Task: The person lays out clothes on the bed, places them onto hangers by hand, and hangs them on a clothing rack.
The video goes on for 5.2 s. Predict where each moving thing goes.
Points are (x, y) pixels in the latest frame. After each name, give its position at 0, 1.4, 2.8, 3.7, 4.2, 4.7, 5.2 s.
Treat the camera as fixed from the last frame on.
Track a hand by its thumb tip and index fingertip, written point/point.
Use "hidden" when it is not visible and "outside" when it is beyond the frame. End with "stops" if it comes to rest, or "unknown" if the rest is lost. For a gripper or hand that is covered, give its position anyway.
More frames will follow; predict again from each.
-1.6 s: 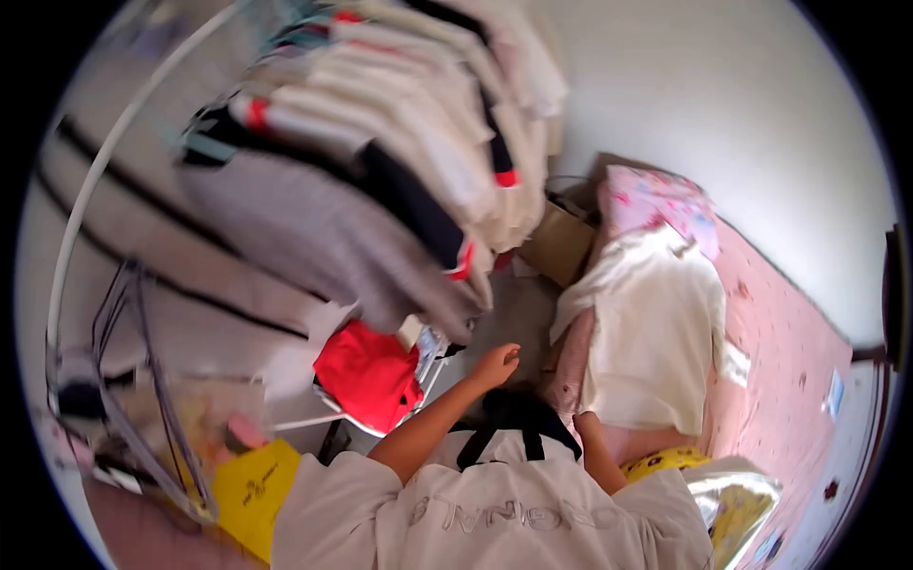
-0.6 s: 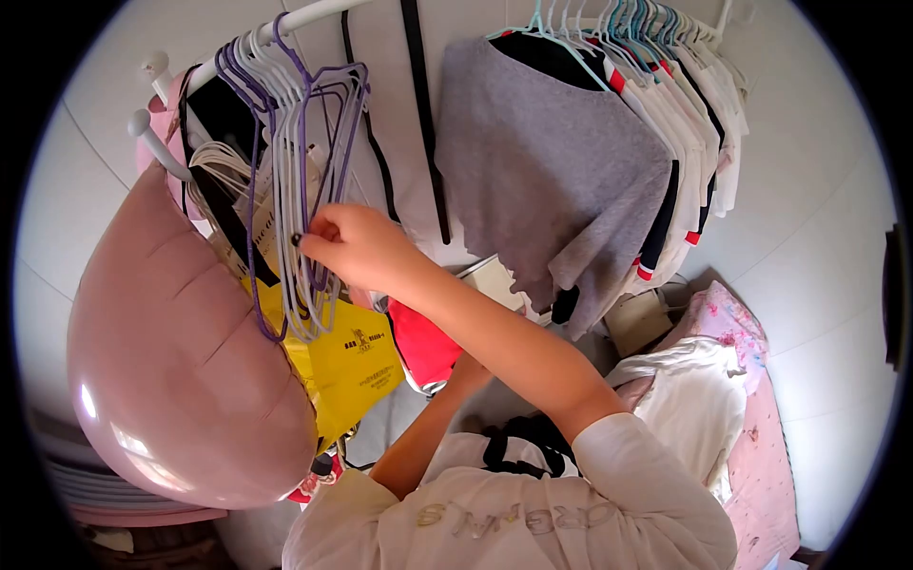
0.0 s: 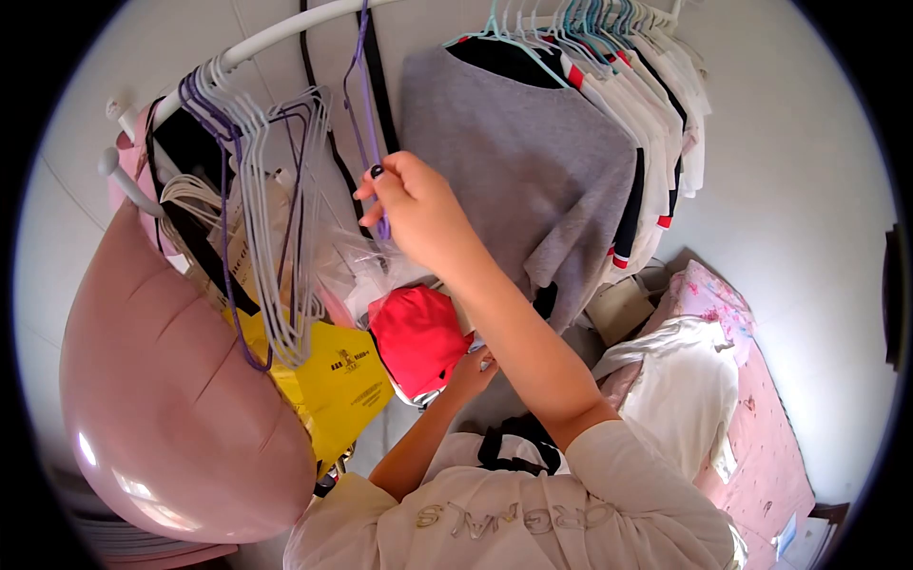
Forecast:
purple hanger: (369, 128) (701, 383) (759, 357) (739, 335) (724, 339) (712, 338) (711, 346)
left hand: (498, 361)/(498, 348) (660, 363)/(657, 363) (711, 332)/(719, 327) (708, 321)/(711, 309) (709, 330)/(709, 328) stops
right hand: (379, 177)/(369, 178) (728, 404)/(735, 399) (769, 391)/(772, 397) (756, 347)/(760, 351) (736, 344)/(740, 344) (725, 347)/(730, 352) (722, 347)/(722, 346)

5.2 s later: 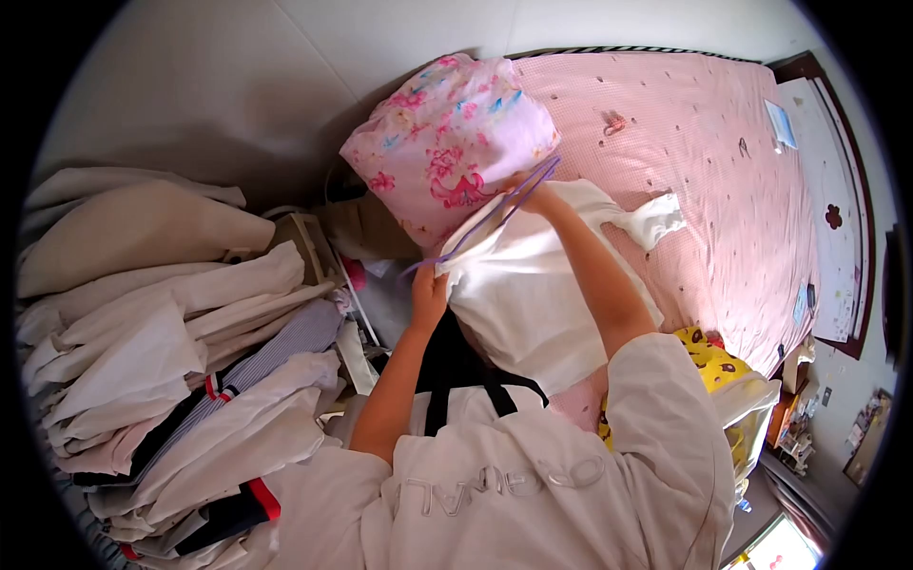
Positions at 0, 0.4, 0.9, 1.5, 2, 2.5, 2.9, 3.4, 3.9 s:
white long-sleeved sweater: (528, 292) (543, 314) (549, 389) (501, 468) (491, 454) (493, 455) (526, 478) (485, 499) (485, 483)
purple hanger: (488, 217) (513, 249) (524, 307) (465, 396) (447, 421) (445, 427) (431, 474) (432, 481) (449, 445)
left hand: (446, 273)/(445, 261) (454, 290)/(451, 276) (466, 358)/(462, 344) (437, 436)/(434, 415) (424, 468)/(420, 452) (415, 469)/(407, 462) (435, 466)/(428, 450) (425, 495)/(416, 474) (394, 461)/(381, 449)
right hand: (501, 198)/(500, 189) (579, 226)/(574, 224) (602, 269)/(591, 263) (536, 367)/(528, 359) (477, 377)/(465, 360) (527, 362)/(521, 363) (465, 479)/(458, 473) (540, 462)/(526, 446) (550, 442)/(549, 420)

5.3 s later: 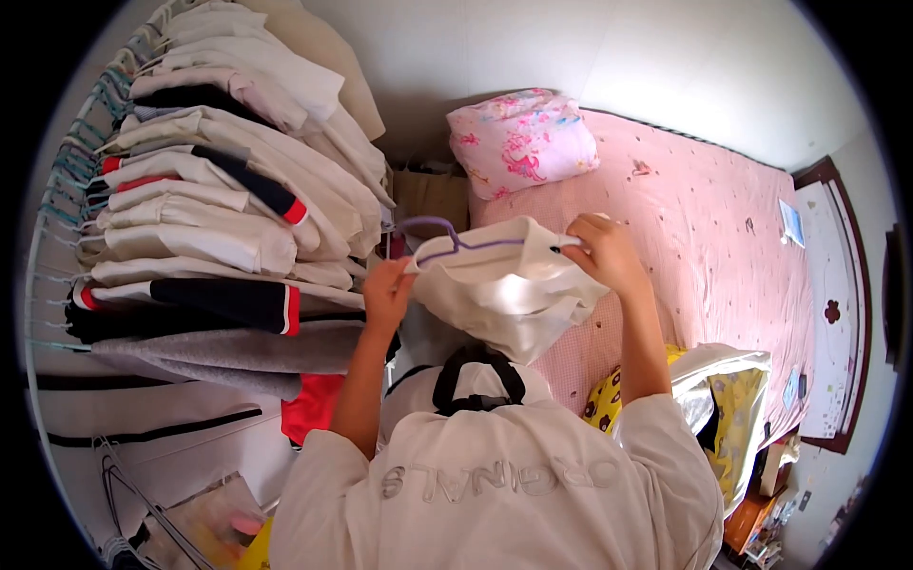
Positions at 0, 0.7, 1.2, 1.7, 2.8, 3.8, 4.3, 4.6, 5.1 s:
white long-sleeved sweater: (506, 292) (413, 382) (332, 407) (329, 424) (189, 389) (199, 373) (203, 356) (205, 346) (216, 334)
purple hanger: (459, 247) (352, 376) (238, 383) (235, 424) (67, 379) stops
left hand: (410, 274)/(408, 261) (331, 404)/(323, 394) (216, 459)/(203, 454) (223, 468)/(214, 459) (309, 465)/(249, 478) (308, 456)/(283, 448) (330, 449)/(318, 443) (304, 449)/(287, 441) (103, 392)/(92, 382)
right hand: (566, 251)/(576, 239) (467, 356)/(476, 343) (331, 457)/(344, 440) (298, 473)/(304, 460) (124, 476)/(134, 461) (269, 436)/(264, 402) (395, 375)/(398, 366) (430, 372)/(431, 359) (302, 442)/(272, 422)

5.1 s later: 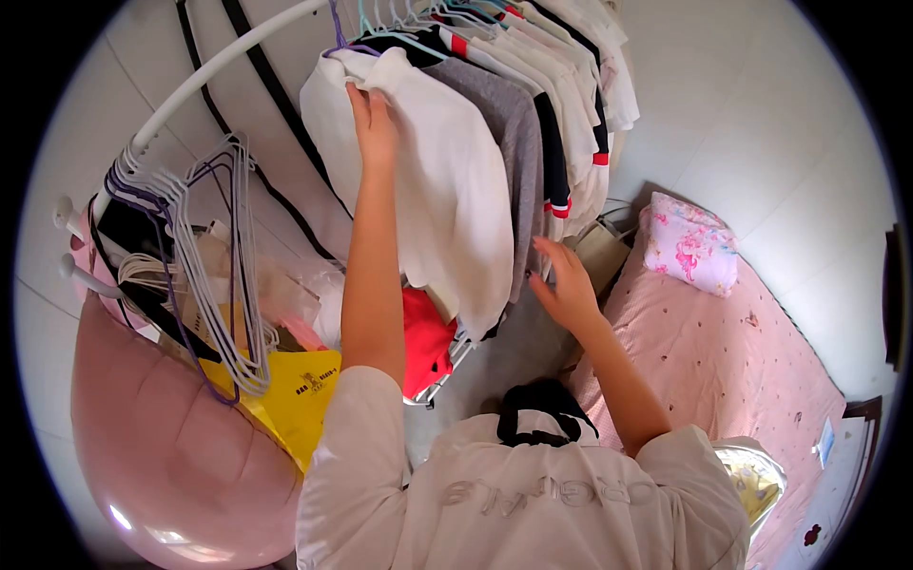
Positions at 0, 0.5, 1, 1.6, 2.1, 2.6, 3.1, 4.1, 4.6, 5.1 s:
white long-sleeved sweater: (428, 185) (433, 182) (408, 177) (410, 178) (410, 180) (412, 177) (408, 176) (443, 156) (437, 153) (434, 155)
left hand: (377, 93)/(352, 83) (398, 81)/(340, 71) (512, 232)/(485, 200) (512, 321)/(494, 291) (485, 344)/(473, 320) (440, 276)/(417, 261) (413, 263)/(392, 250) (320, 146)/(318, 145) (331, 158)/(313, 158) (330, 157)/(335, 155)
right hand: (537, 277)/(541, 240) (522, 231)/(534, 188) (478, 160)/(495, 147) (527, 294)/(539, 292) (552, 363)/(557, 348) (539, 309)/(549, 277) (514, 136)/(516, 92) (510, 46)/(487, 27) stops

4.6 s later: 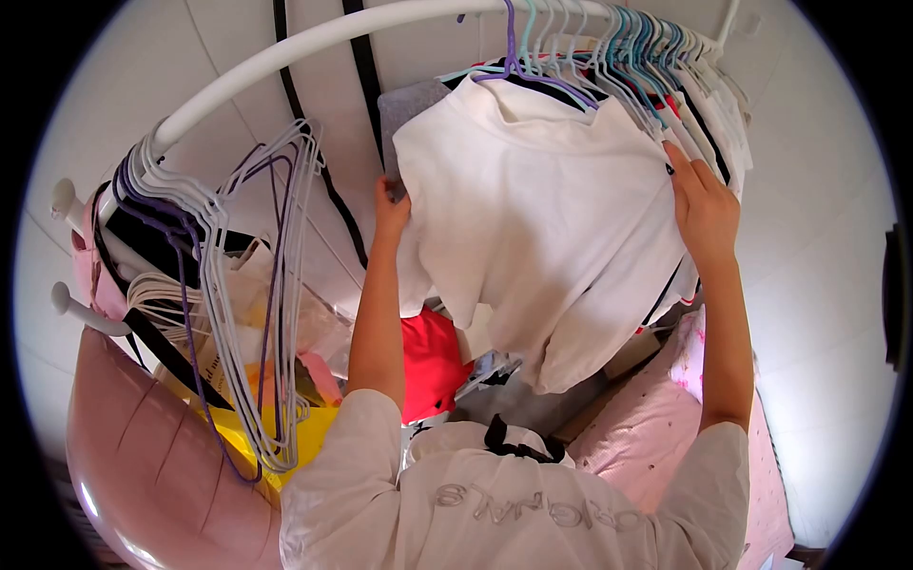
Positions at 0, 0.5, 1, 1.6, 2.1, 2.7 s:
white long-sleeved sweater: (531, 228) (529, 232) (517, 226) (517, 227) (515, 231) (494, 229)
left hand: (413, 186)/(391, 174) (414, 192)/(419, 186) (376, 208)/(376, 204) (386, 287)/(375, 292) (407, 256)/(368, 246) (491, 309)/(480, 288)
right hand: (677, 177)/(667, 147) (673, 176)/(665, 149) (672, 177)/(663, 149) (671, 184)/(674, 166) (641, 244)/(662, 234) (564, 380)/(574, 377)

